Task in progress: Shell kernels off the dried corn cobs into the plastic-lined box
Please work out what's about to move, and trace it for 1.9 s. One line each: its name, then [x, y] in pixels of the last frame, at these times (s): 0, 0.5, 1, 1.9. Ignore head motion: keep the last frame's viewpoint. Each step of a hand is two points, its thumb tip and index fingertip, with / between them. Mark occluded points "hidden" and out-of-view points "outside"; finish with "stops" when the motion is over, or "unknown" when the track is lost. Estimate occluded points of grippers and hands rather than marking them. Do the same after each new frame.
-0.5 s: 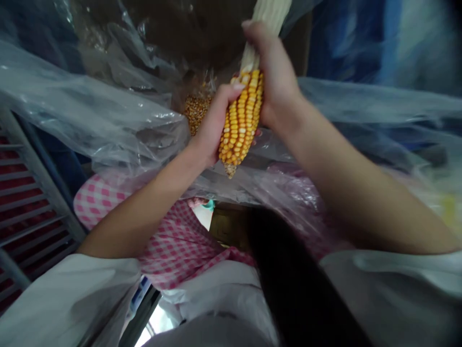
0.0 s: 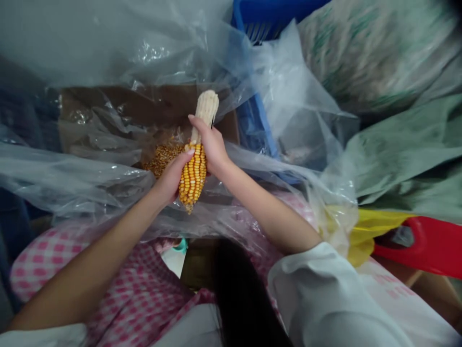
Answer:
partly shelled dried corn cob: [197, 154] [191, 163] stops
left hand: [191, 152]/[203, 152] [191, 154]/[200, 153] [190, 151]/[192, 147] [182, 145]/[193, 149]

